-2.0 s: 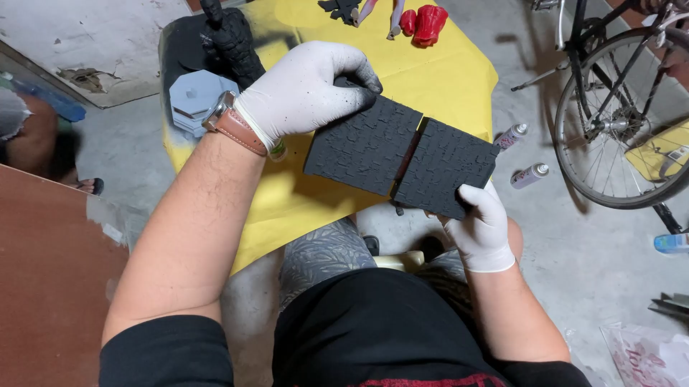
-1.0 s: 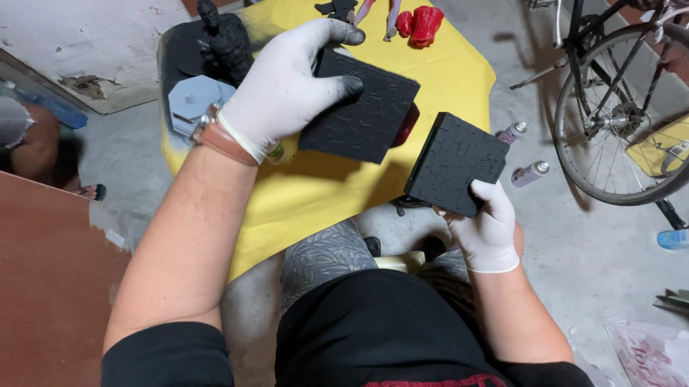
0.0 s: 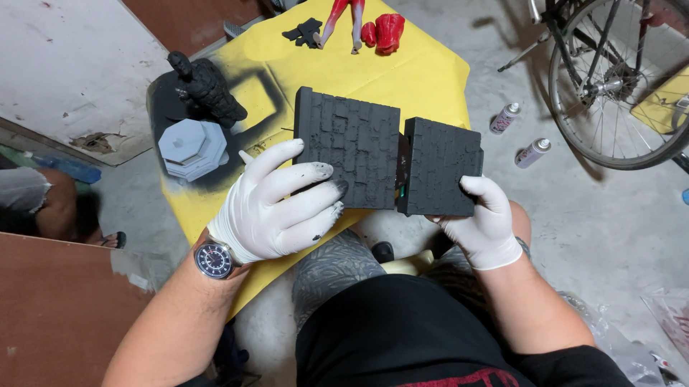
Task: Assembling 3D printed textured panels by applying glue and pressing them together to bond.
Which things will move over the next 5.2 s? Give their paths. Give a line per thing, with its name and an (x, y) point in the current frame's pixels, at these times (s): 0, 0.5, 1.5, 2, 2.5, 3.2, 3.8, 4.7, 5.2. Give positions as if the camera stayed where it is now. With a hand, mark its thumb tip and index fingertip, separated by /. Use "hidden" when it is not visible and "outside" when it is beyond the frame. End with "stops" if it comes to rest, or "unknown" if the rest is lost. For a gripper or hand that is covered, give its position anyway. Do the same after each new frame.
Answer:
black brick panel with ledge: (349, 148) (358, 155) (350, 117) (359, 118) (364, 108) (365, 89) (372, 94) (359, 59) (335, 53)
black brick panel with tab: (441, 169) (439, 170) (430, 157) (428, 166) (428, 159) (428, 148) (427, 150) (417, 120) (404, 113)
left hand: (335, 205)/(336, 213) (341, 211)/(346, 215) (298, 146)/(239, 90) (333, 106)/(314, 100) (353, 93)/(333, 93) (355, 69)/(334, 66) (362, 82)/(339, 74) (359, 55)/(328, 39) (336, 51)/(306, 42)
right hand: (463, 182)/(441, 158) (453, 182)/(438, 166) (441, 174)/(425, 153) (427, 177)/(439, 152) (430, 168)/(442, 152) (431, 160)/(444, 145) (431, 151)/(444, 141) (423, 125)/(428, 116) (416, 118)/(413, 103)

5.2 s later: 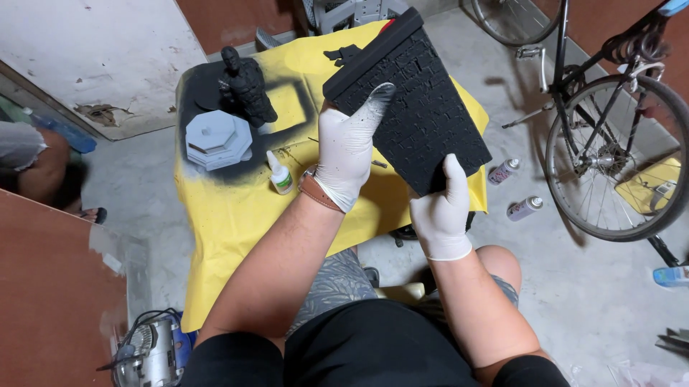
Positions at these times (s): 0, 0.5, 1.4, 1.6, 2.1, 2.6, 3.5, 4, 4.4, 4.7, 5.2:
black brick panel with ledge: (392, 78) (397, 81) (397, 82) (385, 74) (376, 77) (390, 82) (421, 64) (461, 58) (443, 70) (436, 81) (430, 134)
black brick panel with tab: (437, 145) (435, 148) (432, 148) (427, 146) (424, 153) (426, 158) (431, 151) (439, 144) (431, 148) (420, 159) (410, 208)
left hand: (395, 77)/(367, 63) (402, 76)/(372, 61) (401, 75)/(373, 60) (380, 77)/(372, 72) (370, 77)/(356, 71) (387, 76)/(361, 63) (434, 65)/(405, 31) (452, 105)/(426, 37) (427, 148)/(409, 143) (414, 152)/(401, 135) (413, 197)/(406, 178)
right hand: (448, 152)/(447, 138) (447, 156)/(436, 143) (447, 159)/(432, 146) (470, 163)/(444, 130) (430, 175)/(423, 191) (429, 176)/(419, 174) (430, 168)/(426, 146) (436, 167)/(420, 154) (430, 168)/(409, 150) (448, 160)/(439, 112) (438, 134)/(436, 78)

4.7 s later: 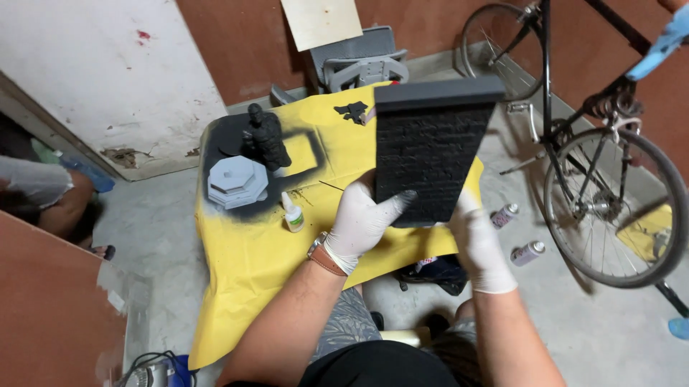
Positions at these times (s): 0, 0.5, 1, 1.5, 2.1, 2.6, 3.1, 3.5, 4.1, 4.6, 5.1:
black brick panel with ledge: (433, 131) (430, 175) (417, 187) (420, 189) (418, 193) (415, 192) (413, 191) (414, 193) (413, 189) (405, 190) (417, 148)
black brick panel with tab: (422, 197) (414, 242) (407, 254) (406, 259) (404, 262) (404, 259) (401, 259) (401, 260) (399, 256) (398, 254) (405, 207)
left hand: (416, 190)/(404, 176) (417, 231)/(410, 214) (408, 241)/(402, 227) (408, 242)/(402, 227) (407, 245)/(403, 231) (406, 243)/(403, 230) (405, 242)/(401, 230) (405, 244)/(401, 231) (401, 240)/(397, 227) (399, 238)/(394, 224) (401, 195)/(399, 179)
right hand: (447, 197)/(437, 156) (437, 175)/(433, 129) (421, 184)/(417, 146) (423, 188)/(420, 149) (423, 193)/(418, 155) (420, 191)/(416, 152) (417, 194)/(411, 156) (417, 194)/(412, 156) (420, 188)/(427, 148) (416, 188)/(420, 150) (429, 150)/(441, 110)

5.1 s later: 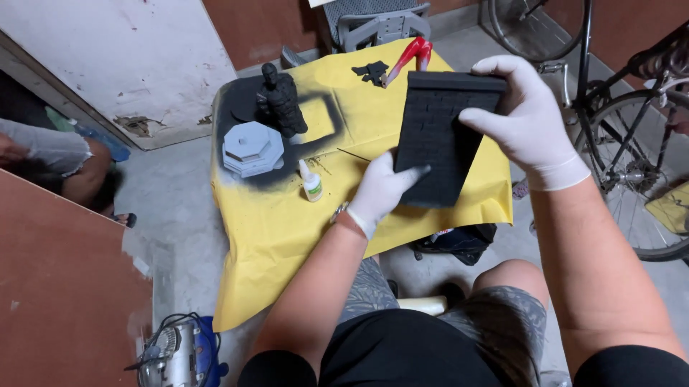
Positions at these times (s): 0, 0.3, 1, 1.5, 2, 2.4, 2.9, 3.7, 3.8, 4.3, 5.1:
black brick panel with ledge: (450, 114) (460, 74) (451, 89) stops
black brick panel with tab: (431, 178) (440, 128) (433, 135) stops
left hand: (428, 166)/(425, 149) (441, 119)/(438, 107) (431, 128)/(427, 117) (424, 105)/(424, 87) (425, 100)/(427, 91) (425, 101)/(427, 90) (422, 101)/(426, 92) stops
right hand: (463, 116)/(480, 69) (473, 76)/(489, 33) (463, 92)/(468, 58) (463, 91)/(469, 58) (462, 93)/(470, 58) (463, 92)/(470, 57) (465, 103)/(476, 71) (464, 113)/(462, 97) stops

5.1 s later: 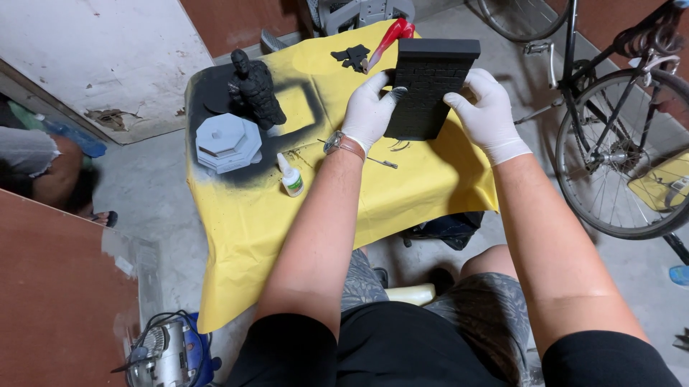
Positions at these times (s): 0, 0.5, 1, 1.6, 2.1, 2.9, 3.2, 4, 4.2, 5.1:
white glue bottle with green label: (292, 181) (292, 181) (292, 181) (292, 181) (292, 181) (292, 181) (292, 181) (297, 184) (279, 188) (274, 198)
left hand: (402, 89)/(406, 76) (402, 88)/(406, 77) (402, 88)/(405, 77) (402, 89)/(406, 77) (402, 87)/(405, 78) (407, 93)/(406, 71) (408, 100)/(390, 62) (305, 190)/(291, 183) (287, 192)/(274, 187) (282, 203)/(275, 193)
right hand: (450, 97)/(447, 79) (450, 97)/(448, 79) (451, 97)/(449, 79) (450, 97)/(449, 79) (451, 97)/(448, 77) (450, 99)/(451, 81) (450, 101)/(453, 77) (318, 156)/(300, 140) (287, 164)/(269, 152) (288, 179)/(276, 169)

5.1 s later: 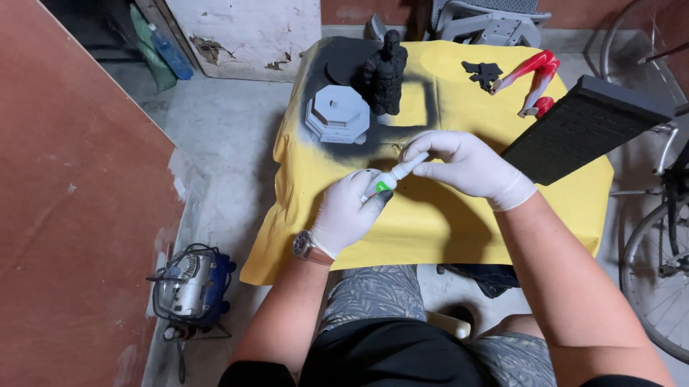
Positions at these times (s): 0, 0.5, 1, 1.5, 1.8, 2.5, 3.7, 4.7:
white glue bottle with green label: (382, 185) (397, 217) (404, 241) (402, 256) (406, 256) (424, 244) (475, 99) (494, 94)
translucent glue cap: (412, 162) (423, 205) (428, 234) (425, 250) (429, 253) (451, 244) (487, 78) (501, 79)
left hand: (390, 193)/(385, 181) (407, 220)/(406, 221) (402, 251)/(409, 228) (399, 267)/(408, 244) (398, 264)/(409, 244) (417, 250)/(428, 230) (474, 101)/(466, 103) (546, 127)/(549, 93)
right hand: (407, 172)/(400, 159) (416, 214)/(417, 208) (421, 233)/(429, 237) (417, 254)/(424, 253) (418, 259)/(429, 254) (438, 258)/(441, 233) (478, 293)/(475, 286) (521, 277)/(523, 269)

